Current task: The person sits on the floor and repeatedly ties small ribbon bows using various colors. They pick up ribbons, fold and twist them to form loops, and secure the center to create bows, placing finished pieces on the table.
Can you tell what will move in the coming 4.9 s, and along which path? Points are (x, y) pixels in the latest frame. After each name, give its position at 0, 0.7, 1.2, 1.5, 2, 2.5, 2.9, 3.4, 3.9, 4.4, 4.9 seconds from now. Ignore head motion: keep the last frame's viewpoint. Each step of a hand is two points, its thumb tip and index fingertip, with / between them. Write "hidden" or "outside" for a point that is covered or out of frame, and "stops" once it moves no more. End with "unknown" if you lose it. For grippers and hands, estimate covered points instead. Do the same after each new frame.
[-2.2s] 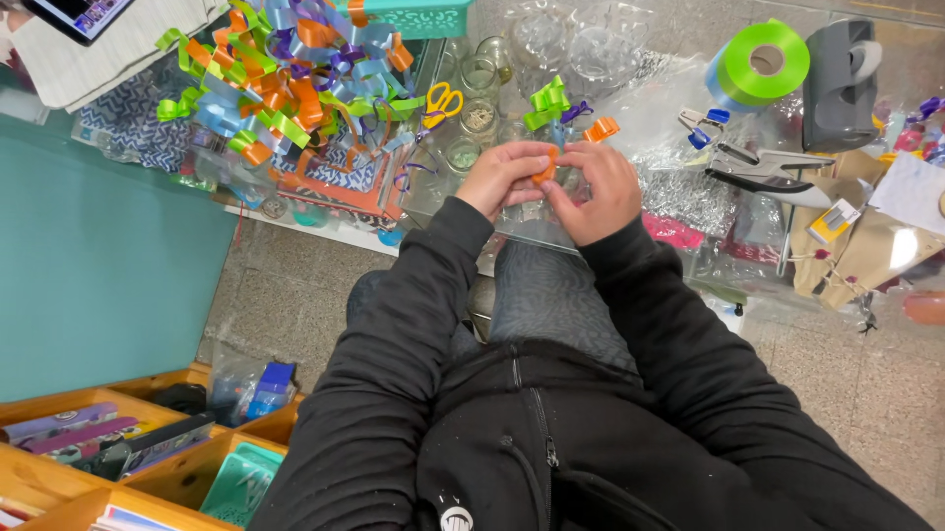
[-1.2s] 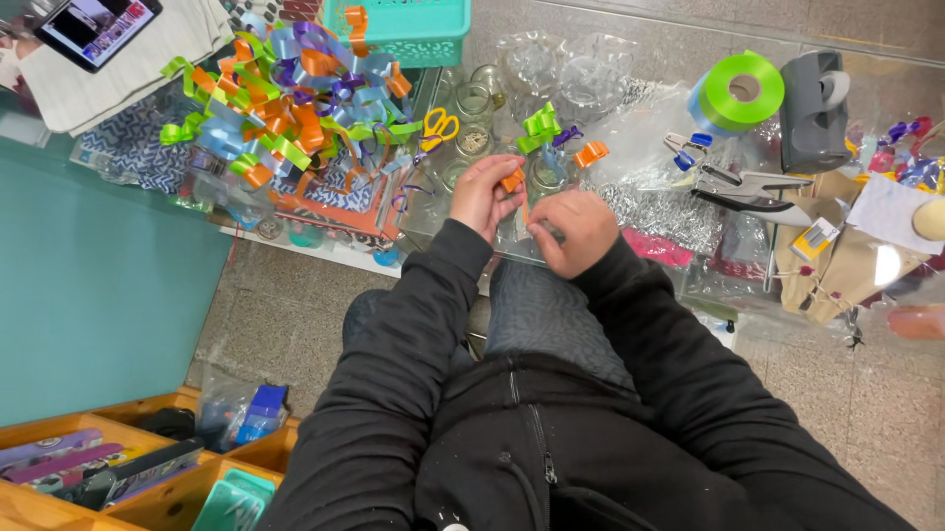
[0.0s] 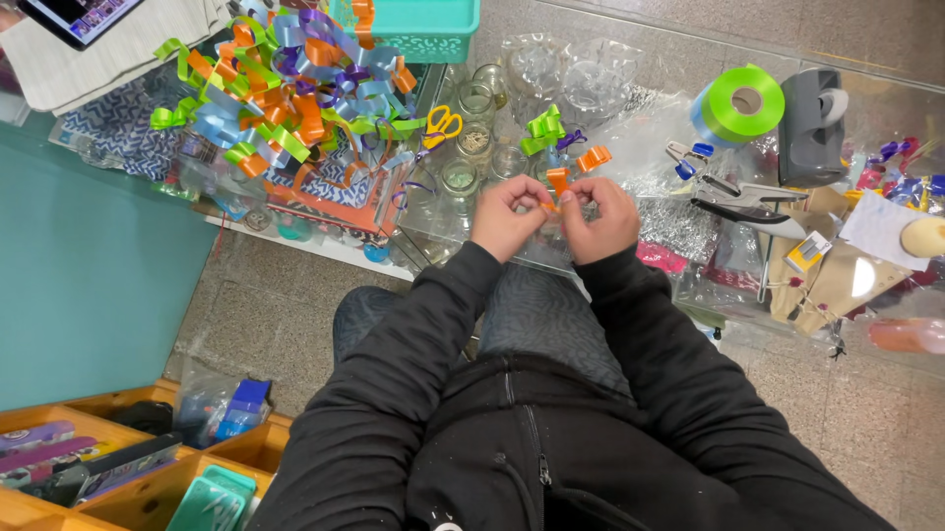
orange ribbon piece: (557, 186) (552, 191) (552, 180) (551, 184) (557, 178) (565, 173) (565, 177) (572, 174) (588, 148) (593, 166) (575, 196)
left hand: (547, 212)/(551, 199) (541, 193)/(536, 176) (549, 193)/(542, 182) (547, 196)/(539, 180) (547, 201)/(536, 179) (549, 193)/(538, 198) (552, 206)/(548, 200) (552, 192)/(554, 190) (577, 176)/(571, 172) (585, 186)/(580, 185) (576, 207)/(570, 207)
right hand: (566, 190)/(572, 195) (585, 188)/(579, 172) (551, 201)/(563, 182) (553, 198)/(554, 194) (547, 204)/(550, 191) (557, 193)/(567, 193) (556, 194)/(566, 195) (565, 185)/(567, 198) (579, 181)/(570, 200) (587, 193)/(588, 181) (582, 198)/(582, 194)

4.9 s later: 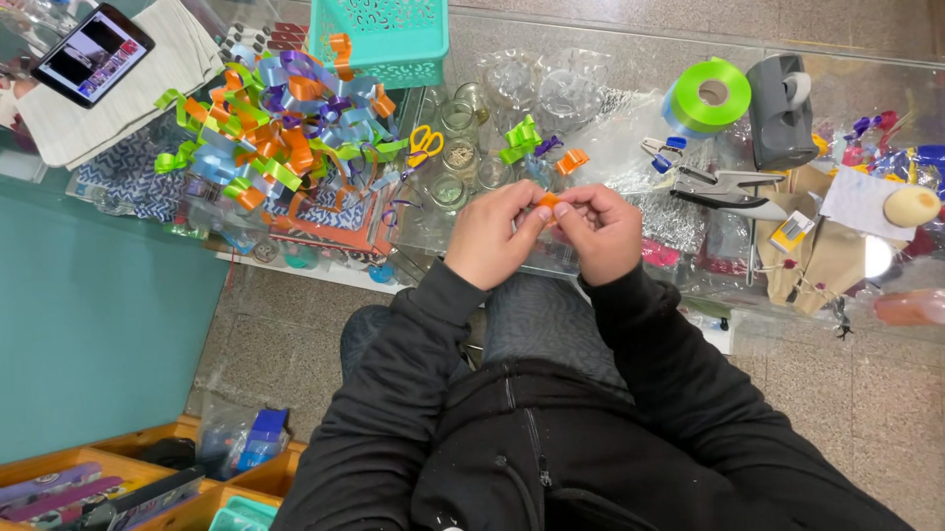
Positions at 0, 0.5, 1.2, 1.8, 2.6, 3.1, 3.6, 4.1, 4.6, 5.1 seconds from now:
orange ribbon piece: (549, 201) (546, 203) (541, 201) (544, 204) (543, 239) (571, 215) (564, 199) (508, 160) (403, 147) (411, 141)
left hand: (549, 211)/(544, 212) (545, 214)/(543, 218) (540, 216)/(536, 217) (542, 216)/(536, 218) (552, 219)/(552, 222) (559, 222)/(564, 217) (568, 226)/(574, 221) (506, 201)/(518, 195) (405, 178)/(402, 174) (428, 173)/(431, 148)
right hand: (558, 202)/(558, 198) (556, 205)/(559, 197) (555, 205)/(555, 196) (556, 205)/(557, 197) (554, 218)/(549, 218) (572, 219)/(564, 221) (571, 227)/(565, 227) (681, 211)/(673, 202) (609, 204)/(607, 197) (541, 193)/(554, 168)

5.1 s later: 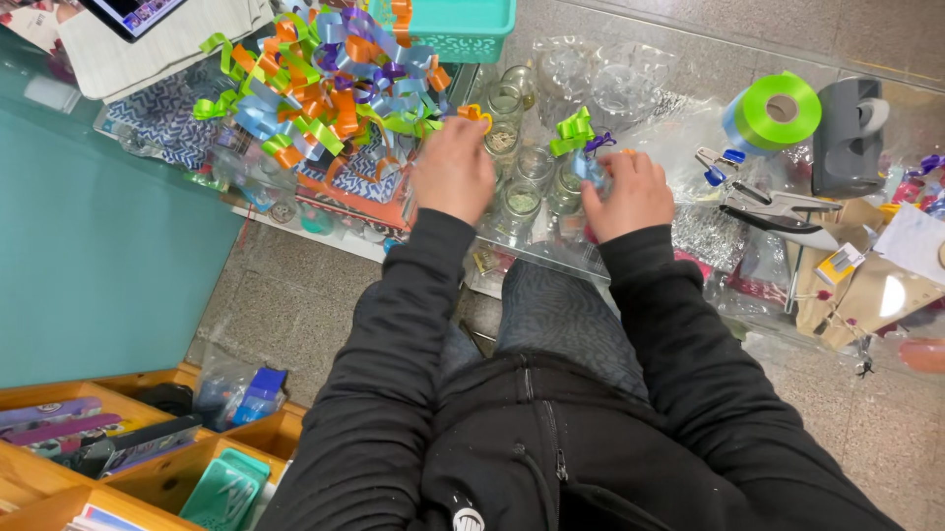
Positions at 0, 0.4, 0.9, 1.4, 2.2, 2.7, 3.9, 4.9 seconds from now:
light blue ribbon piece: (589, 168) (571, 182) (564, 199) (562, 188) stops
left hand: (478, 152)/(485, 127) (572, 186)/(573, 163) (559, 195)/(555, 187) (559, 188)/(555, 180) stops
right hand: (588, 188)/(606, 164) (577, 190)/(581, 175) (573, 191)/(586, 177) (556, 201)/(565, 177) (562, 199)/(567, 186) (552, 207)/(568, 168) (560, 197)/(569, 165) (565, 194)/(571, 196)

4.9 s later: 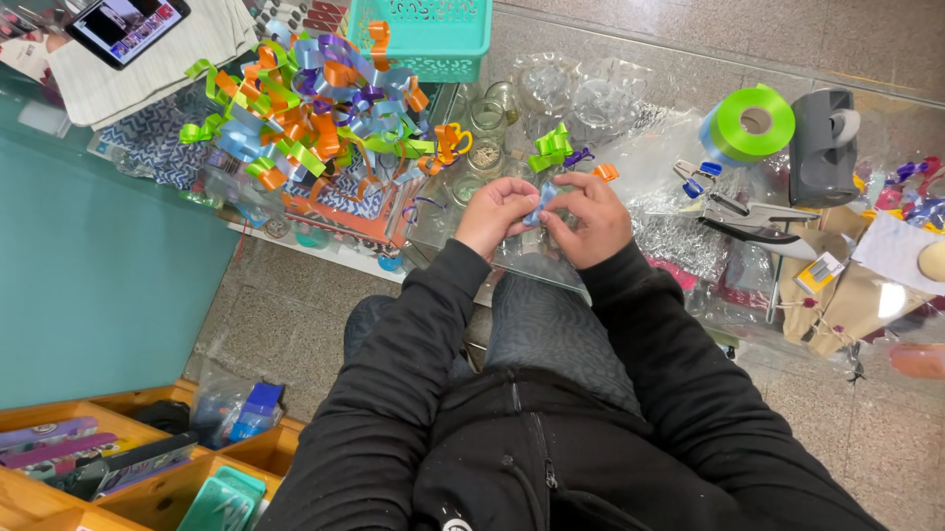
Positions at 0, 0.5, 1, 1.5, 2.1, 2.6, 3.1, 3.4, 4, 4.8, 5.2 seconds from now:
light blue ribbon piece: (540, 204) (551, 207) (572, 192) (554, 197) (551, 209) (547, 184) (542, 180) (541, 186) (548, 189) stops
left hand: (538, 199)/(535, 191) (541, 207)/(541, 198) (540, 208)/(540, 197) (530, 192)/(531, 185) (520, 184)/(522, 179) (519, 183)/(513, 170) (538, 205)/(524, 173) (546, 209)/(542, 181) (541, 212)/(533, 170) (534, 208)/(518, 167) (536, 213)/(529, 171)
right hand: (544, 208)/(550, 210) (560, 196)/(567, 202) (602, 174)/(600, 180) (585, 186)/(580, 187) (579, 187)/(574, 186) (581, 182)/(580, 183) (554, 194)/(565, 198) (548, 196)/(552, 193) (551, 195)/(555, 202) (543, 201)/(561, 203) (543, 201)/(554, 203)

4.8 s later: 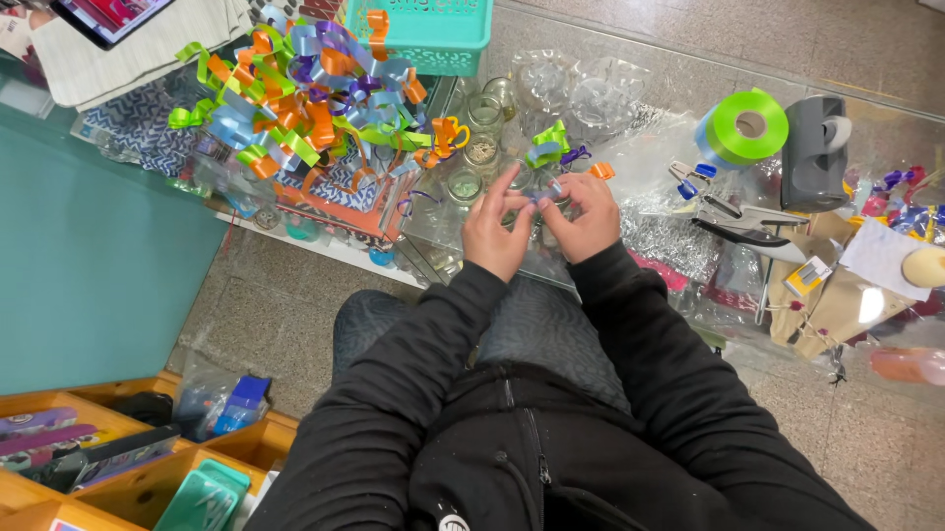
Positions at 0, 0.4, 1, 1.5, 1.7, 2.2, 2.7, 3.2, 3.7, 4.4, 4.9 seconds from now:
light blue ribbon piece: (545, 192) (551, 188) (520, 156) (542, 167) (540, 165) (555, 177) (563, 171) (567, 171) (554, 178) (538, 210) (541, 197)
left hand: (531, 206)/(517, 165) (533, 212)/(527, 169) (514, 189)/(498, 151) (529, 202)/(530, 190) (532, 203)/(535, 194) (532, 200)/(530, 195) (537, 200)/(536, 192) (534, 199)/(536, 194) (532, 195)/(532, 193) (537, 198)/(538, 194) (547, 207)/(542, 188)
right hand: (540, 200)/(558, 202) (540, 200)/(551, 202) (550, 194)/(545, 192) (537, 199)/(544, 197) (541, 199)/(547, 199) (539, 202)/(545, 206) (543, 200)/(546, 200) (540, 202)/(544, 201) (542, 198)/(546, 200) (550, 197)/(540, 194) (556, 197)/(553, 196)

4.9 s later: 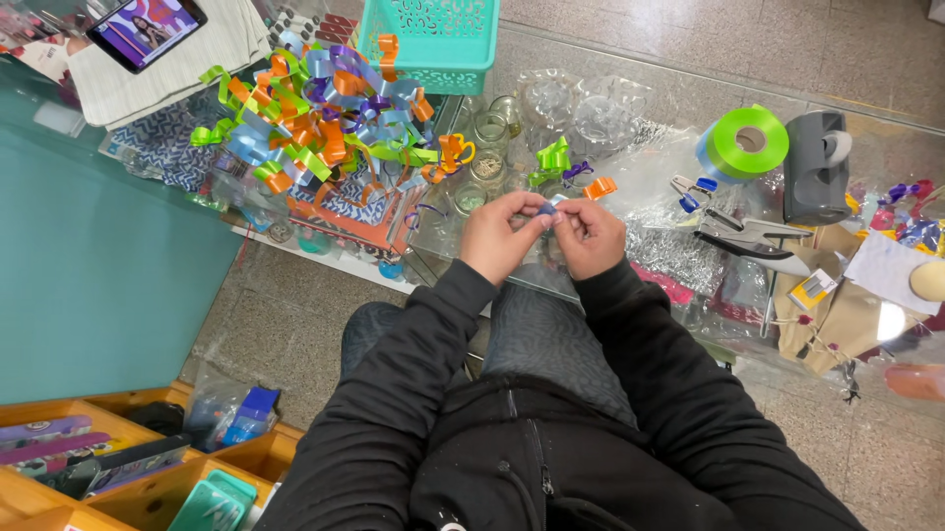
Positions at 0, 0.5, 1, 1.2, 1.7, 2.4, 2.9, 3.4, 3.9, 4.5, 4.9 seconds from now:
light blue ribbon piece: (546, 211) (537, 198) (543, 182) (539, 186) (441, 121) (447, 128) stops
orange ribbon piece: (598, 187) (598, 187) (598, 187) (598, 187) (598, 187) (598, 187) (584, 198) (569, 209) (552, 211) (546, 219) (519, 210)
left hand: (551, 220)/(547, 202) (543, 219)/(546, 211) (544, 224)/(548, 224) (535, 228)/(541, 227) (423, 155)/(425, 163) (525, 214)/(538, 197) (602, 206)/(609, 192) (565, 200)/(566, 191) (550, 212)/(550, 200) (544, 217)/(545, 208) (516, 196)/(517, 190)
right hand: (560, 211)/(557, 210) (547, 217)/(546, 213) (554, 220)/(548, 226) (553, 220)/(549, 225) (550, 223)/(549, 231) (538, 307)/(573, 243) (633, 297)/(700, 255) (575, 232)/(583, 213) (542, 227)/(554, 215) (556, 223)/(559, 226) (562, 220)/(564, 224)

